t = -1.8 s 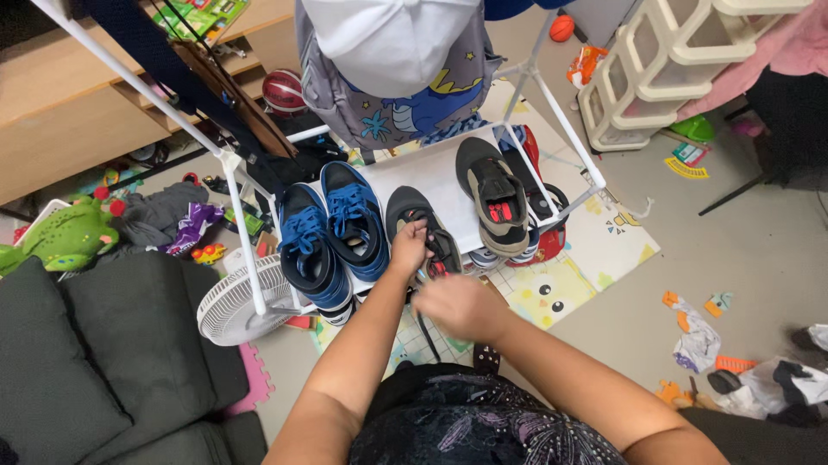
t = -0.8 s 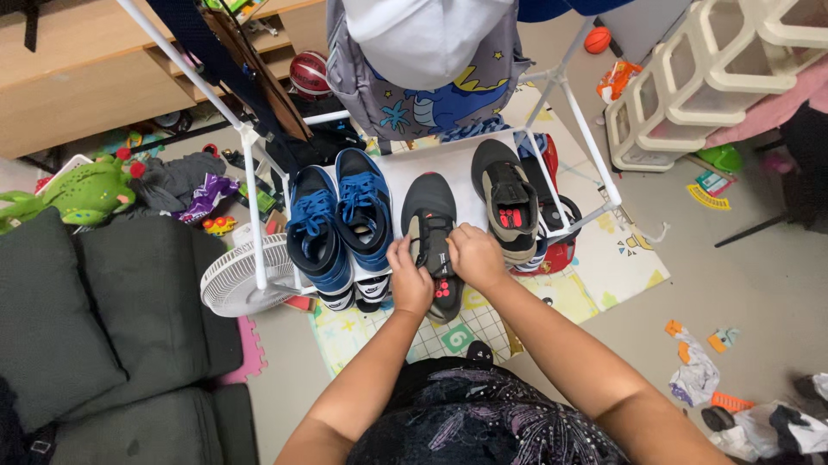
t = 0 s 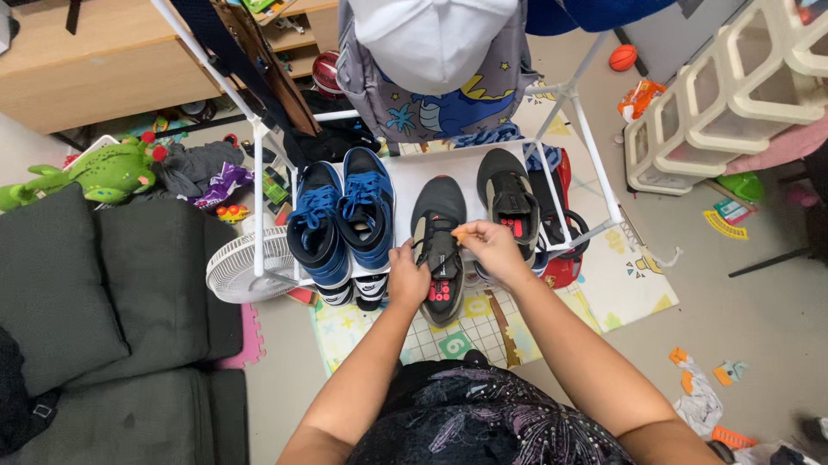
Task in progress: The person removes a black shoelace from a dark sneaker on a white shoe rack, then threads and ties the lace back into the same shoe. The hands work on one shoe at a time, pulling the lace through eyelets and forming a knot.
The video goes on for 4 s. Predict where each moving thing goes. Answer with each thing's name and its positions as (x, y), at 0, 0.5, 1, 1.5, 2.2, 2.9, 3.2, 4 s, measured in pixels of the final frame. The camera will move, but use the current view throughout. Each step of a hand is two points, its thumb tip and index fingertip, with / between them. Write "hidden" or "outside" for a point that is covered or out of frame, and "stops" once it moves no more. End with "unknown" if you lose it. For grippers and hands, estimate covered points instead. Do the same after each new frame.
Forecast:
black shoelace: (444, 235) (451, 223) (466, 222) (480, 232) (423, 236) (424, 239) (424, 240) (432, 218)
left hand: (423, 264)/(410, 239) (414, 249)/(406, 218) (416, 247)/(410, 223) (422, 248)/(414, 242) (420, 252)/(416, 249) (422, 253)/(417, 249) (422, 253)/(417, 247) (413, 249)/(411, 244)
right hand: (463, 239)/(456, 233) (495, 230)/(487, 221) (530, 246)/(518, 226) (638, 194)/(652, 193) (439, 230)/(436, 229) (447, 232)/(440, 229) (441, 230)/(435, 230) (422, 245)/(418, 233)

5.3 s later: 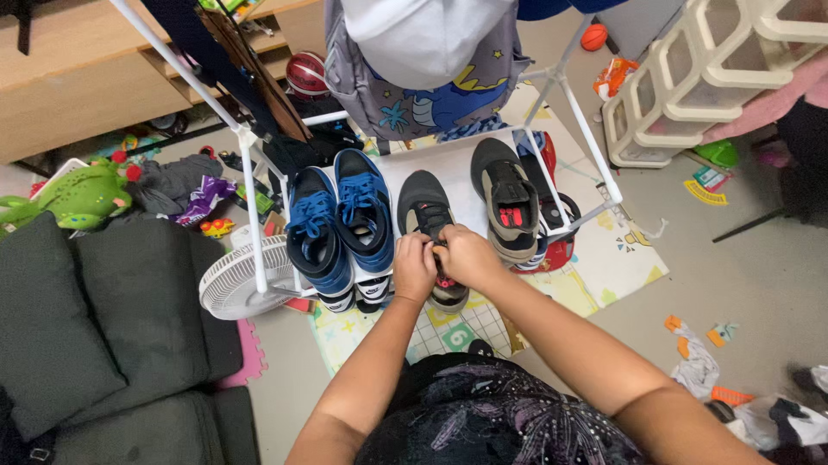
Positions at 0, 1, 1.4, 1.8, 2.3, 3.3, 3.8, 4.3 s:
black shoelace: (433, 221) (429, 222) (428, 209) (465, 192) (496, 174) (469, 200) (447, 214) (448, 218)
left hand: (430, 245)/(428, 240) (426, 230)/(421, 235) (458, 232)/(456, 231) (427, 222)/(426, 225) (458, 231)/(445, 230) (469, 244)/(457, 227) (472, 238)/(456, 230) (467, 237)/(456, 235)
right hand: (437, 247)/(444, 239) (440, 262)/(447, 264) (446, 225)/(442, 214) (539, 149)/(535, 144) (595, 127)/(588, 105) (515, 125)/(515, 121) (460, 216)/(457, 212) (457, 218)/(455, 212)

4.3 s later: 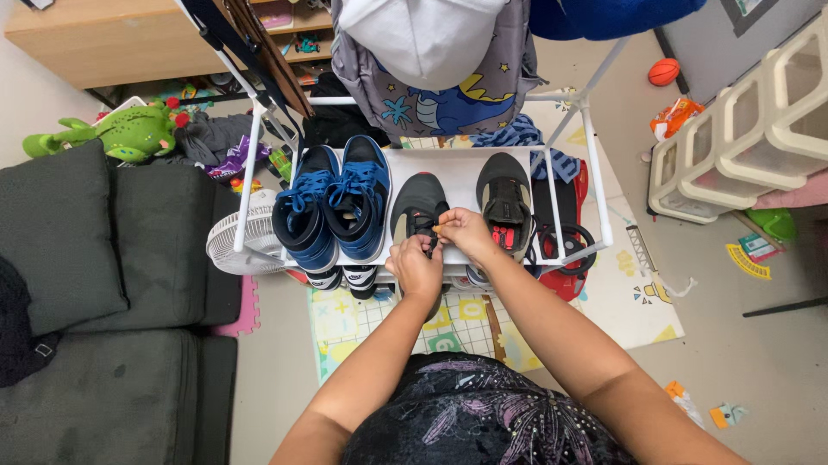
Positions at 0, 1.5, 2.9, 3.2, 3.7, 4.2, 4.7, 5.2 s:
dark grey and tan sneaker: (419, 232) (420, 236) (413, 250) (409, 247) (414, 244) stops
black shoelace: (428, 226) (428, 226) (414, 232) (427, 218) (424, 223) (424, 253) (422, 233) (425, 239)
left hand: (440, 249)/(430, 244) (434, 252)/(430, 245) (418, 257)/(406, 248) (397, 253)/(388, 241) (399, 256)/(393, 238) (401, 266)/(403, 250) (403, 265)/(405, 243) (404, 266)/(397, 251)
right hand: (439, 228)/(439, 222) (437, 240)/(439, 237) (445, 235)/(432, 228) (471, 203)/(466, 201) (589, 192)/(578, 182) (455, 220)/(453, 215) (435, 257)/(443, 235) (436, 262)/(445, 252)

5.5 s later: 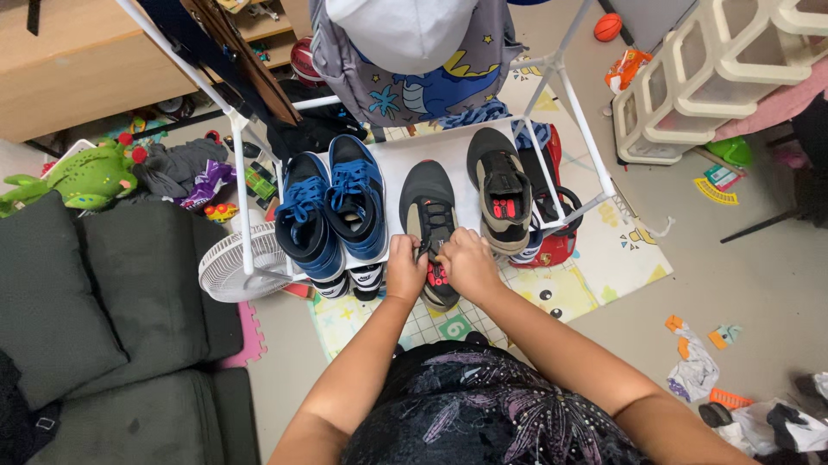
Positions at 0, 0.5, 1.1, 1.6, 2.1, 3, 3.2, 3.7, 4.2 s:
black shoelace: (437, 220) (436, 228) (435, 226) (443, 227) (416, 223) (417, 220) (416, 220) (403, 241) (356, 267)
left hand: (423, 253)/(415, 243) (411, 246)/(405, 238) (415, 249)/(406, 242) (419, 240)/(408, 240) (404, 238)/(405, 241) (405, 243)/(402, 246) (405, 244)/(404, 248) (391, 244)/(394, 244) (260, 312)/(263, 310)
right hand: (439, 259)/(443, 256) (458, 249)/(462, 255) (447, 225)/(450, 231) (481, 251)/(484, 245) (418, 231)/(417, 229) (417, 242)/(420, 242) (417, 241)/(419, 240) (405, 257)/(405, 236) (412, 247)/(421, 224)

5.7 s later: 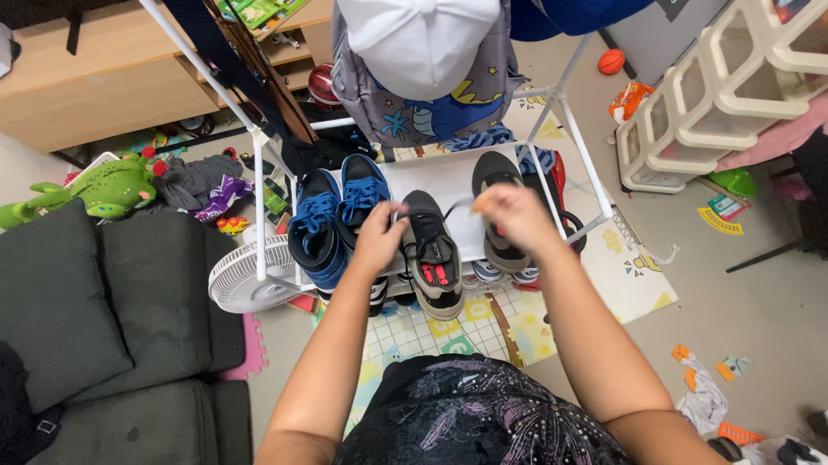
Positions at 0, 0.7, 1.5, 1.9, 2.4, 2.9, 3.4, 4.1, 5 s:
black shoelace: (430, 226) (429, 235) (428, 227) (430, 227) (428, 226) (429, 227) (433, 228) (468, 228) (440, 236)
left hand: (402, 221)/(402, 213) (428, 247)/(432, 249) (446, 244)/(445, 246) (446, 242)/(445, 244) (446, 245)/(447, 247) (448, 237)/(448, 246) (448, 246)/(447, 247) (441, 252)/(438, 242) (424, 260)/(408, 239)
right hand: (479, 205)/(474, 207) (448, 244)/(453, 231) (461, 235)/(453, 234) (458, 239)/(452, 229) (463, 236)/(457, 233) (455, 243)/(454, 234) (458, 235)/(455, 232) (513, 186)/(505, 190) (461, 215)/(456, 215)

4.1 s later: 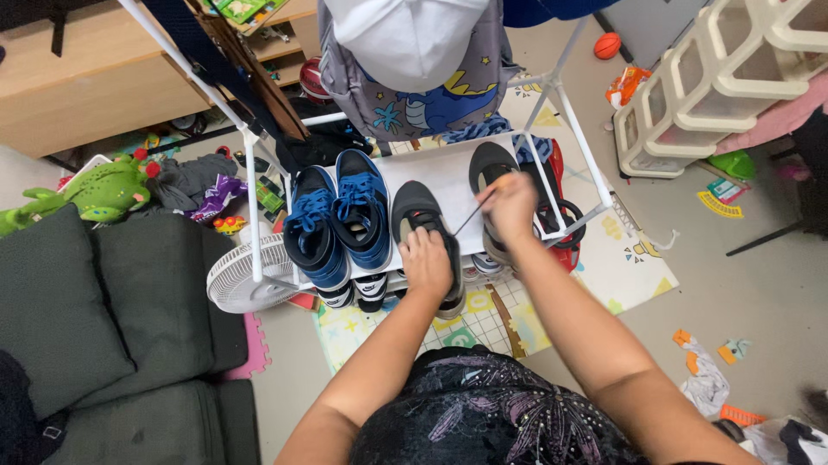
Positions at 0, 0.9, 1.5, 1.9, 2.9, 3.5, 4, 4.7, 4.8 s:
black shoelace: (463, 223) (434, 232) (432, 225) (431, 227) (434, 228) (427, 226) (379, 270) (426, 238) (426, 238)
left hand: (437, 249)/(433, 238) (419, 257)/(403, 237) (404, 243)/(405, 245) (405, 247)/(407, 251) (407, 252)/(409, 250) (403, 252)/(404, 255) (314, 308)/(308, 301) (407, 243)/(405, 240) (411, 243)/(406, 242)
right hand: (507, 179)/(499, 184) (456, 210)/(450, 211) (427, 243)/(427, 239) (419, 249)/(420, 249) (416, 252)/(419, 251) (409, 254)/(422, 249) (418, 258)/(425, 259) (445, 261)/(459, 248) (443, 261)/(456, 246)

